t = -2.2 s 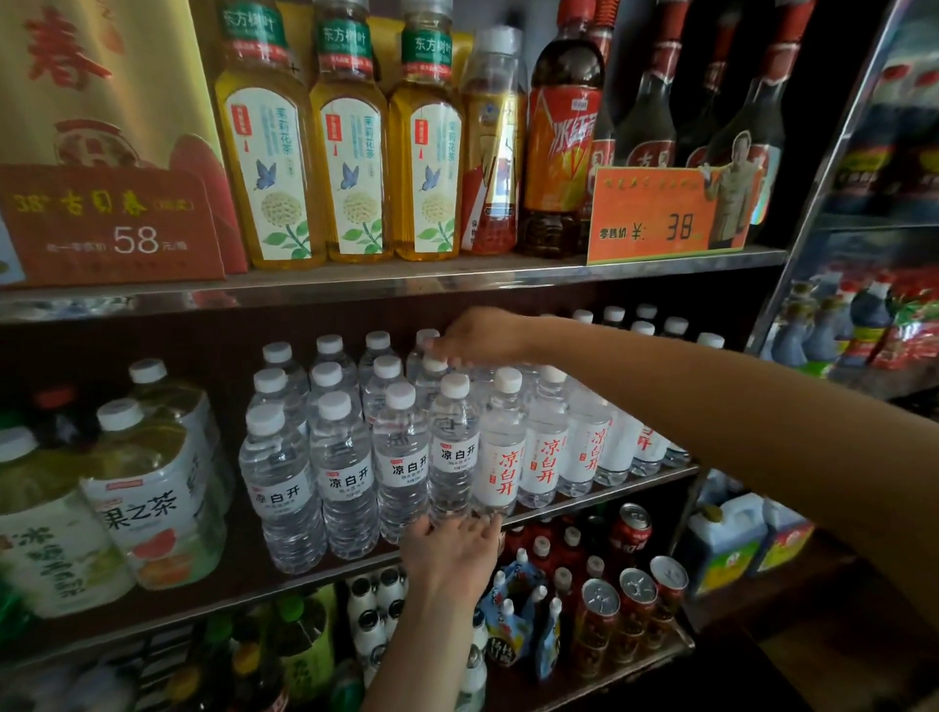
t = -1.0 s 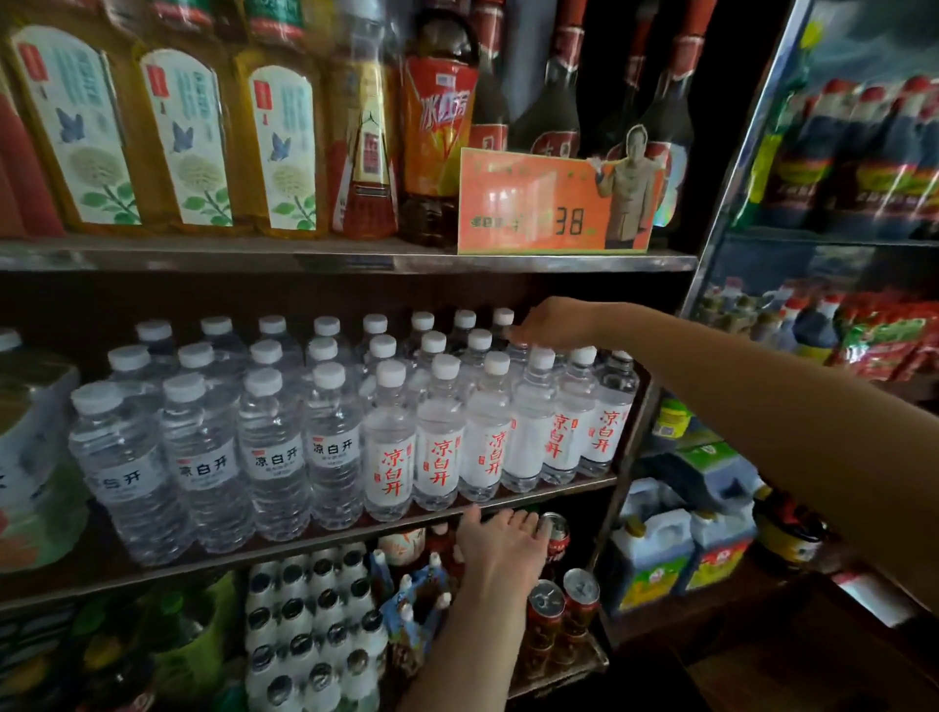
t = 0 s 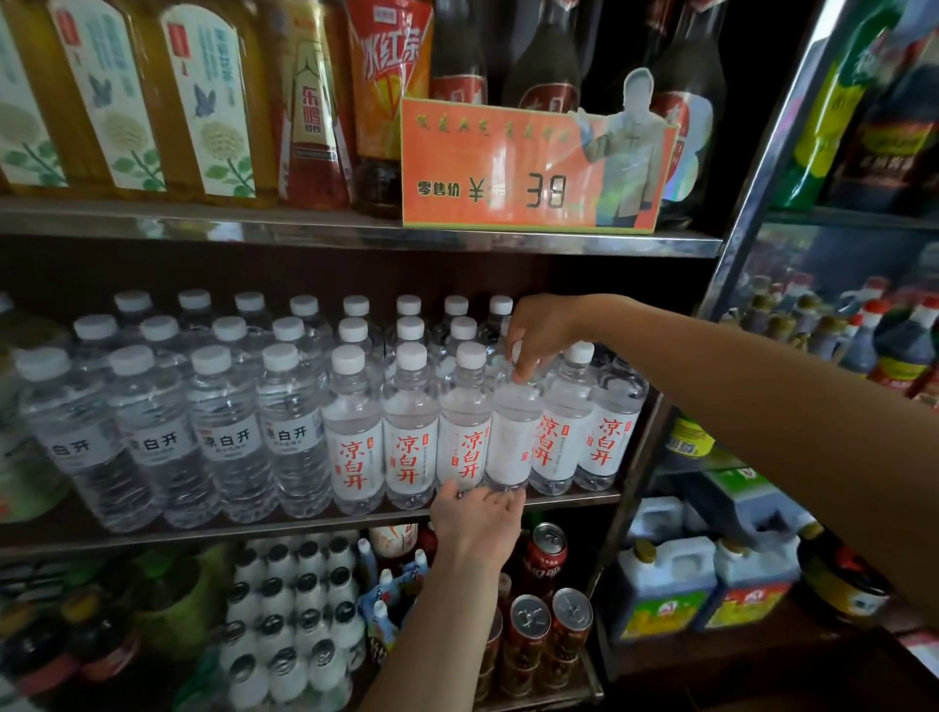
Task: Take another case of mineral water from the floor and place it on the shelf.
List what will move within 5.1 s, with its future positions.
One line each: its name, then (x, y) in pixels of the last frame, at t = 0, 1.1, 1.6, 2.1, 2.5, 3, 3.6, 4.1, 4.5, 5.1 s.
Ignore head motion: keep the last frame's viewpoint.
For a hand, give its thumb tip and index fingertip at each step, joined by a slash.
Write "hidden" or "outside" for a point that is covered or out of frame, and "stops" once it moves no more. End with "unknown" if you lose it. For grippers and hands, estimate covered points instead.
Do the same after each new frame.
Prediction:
left hand: (465, 478)/(507, 484) (481, 454)/(504, 471) (531, 467)/(527, 484) (541, 452)/(578, 458) (550, 452)/(574, 469) (539, 453)/(557, 482) (584, 453)/(604, 455) (596, 453)/(618, 463) (578, 453)/(593, 487) (341, 463)/(354, 464)
right hand: (513, 380)/(509, 366) (503, 294)/(516, 345) (531, 267)/(536, 313) (549, 303)/(556, 323) (542, 286)/(557, 359) (564, 284)/(568, 340) (589, 284)/(599, 315) (601, 279)/(606, 327) (604, 298)/(609, 321) (530, 391)/(539, 392)

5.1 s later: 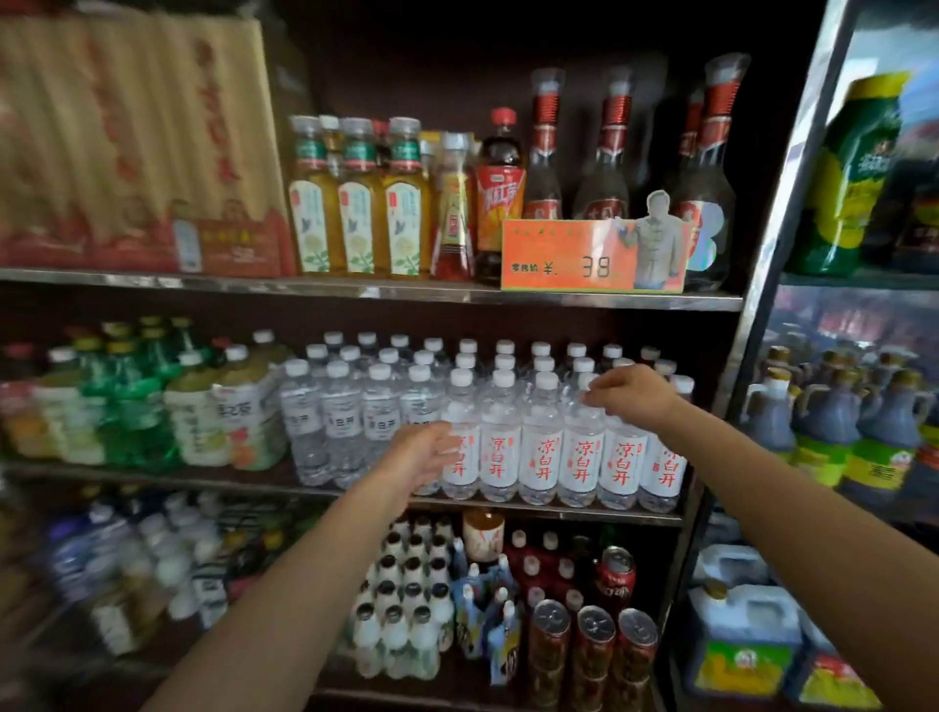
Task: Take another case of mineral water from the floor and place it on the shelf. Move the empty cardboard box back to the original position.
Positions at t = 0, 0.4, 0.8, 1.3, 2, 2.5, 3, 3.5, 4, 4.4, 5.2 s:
left hand: (452, 429)/(459, 434) (145, 518)/(155, 514) outside unknown
right hand: (577, 396)/(585, 399) (349, 453)/(372, 460) outside outside outside outside outside outside outside unknown

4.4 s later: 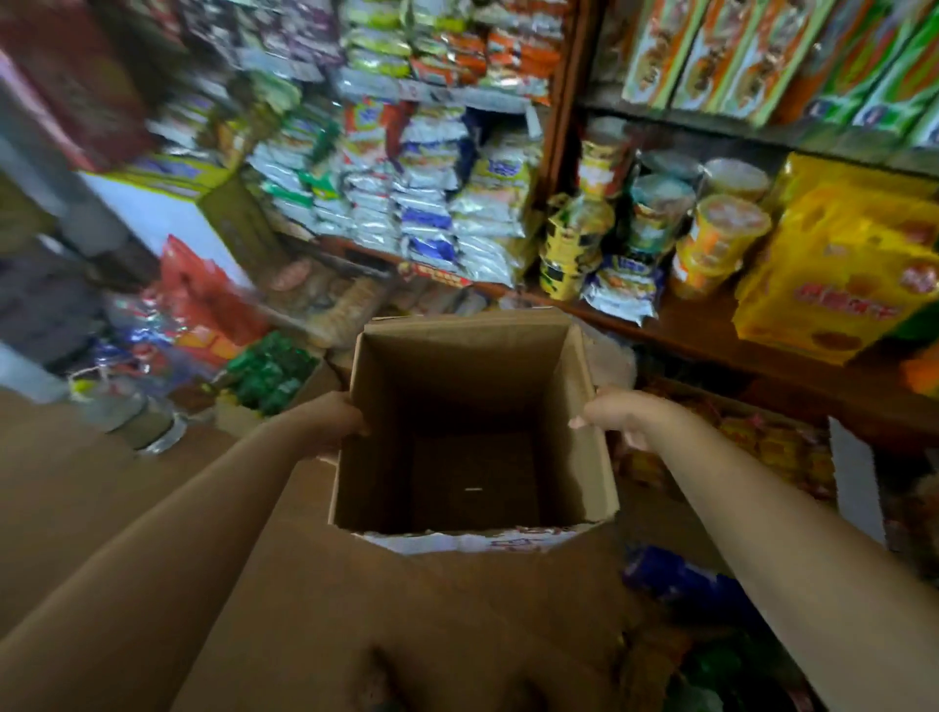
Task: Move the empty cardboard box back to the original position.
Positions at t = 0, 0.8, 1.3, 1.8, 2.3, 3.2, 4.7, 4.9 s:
empty open cardboard box: (472, 436) outside outside outside outside outside outside outside
left hand: (362, 432)/(381, 415) outside outside outside outside outside outside outside
right hand: (570, 422)/(584, 400) (23, 342)/(73, 306) outside outside outside outside outside outside

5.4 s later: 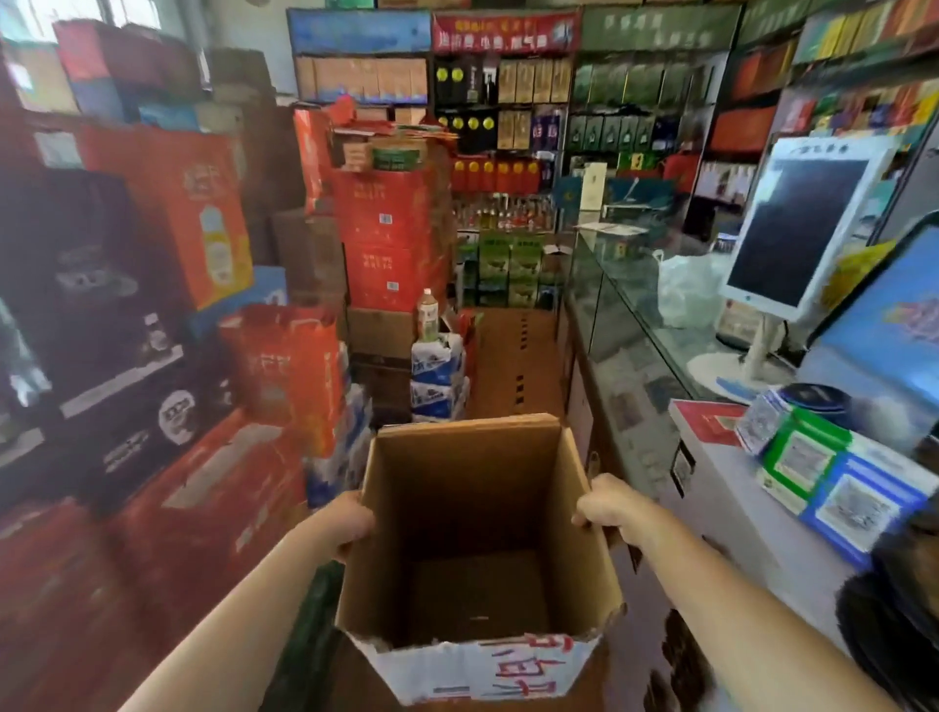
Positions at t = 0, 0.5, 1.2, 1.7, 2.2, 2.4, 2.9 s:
empty open cardboard box: (477, 553) (472, 417) (437, 375) (426, 398) (423, 431) (412, 435) (392, 427)
left hand: (371, 527)/(379, 521) (410, 398)/(414, 398) (395, 379)/(396, 378) (396, 420)/(393, 422) (404, 449)/(396, 455) (396, 451)/(392, 455) (383, 447)/(375, 452)
right hand: (577, 514)/(583, 500) (527, 390)/(533, 389) (468, 354)/(470, 357) (449, 376)/(449, 378) (435, 410)/(435, 412) (427, 415)/(425, 418) (404, 406)/(401, 406)

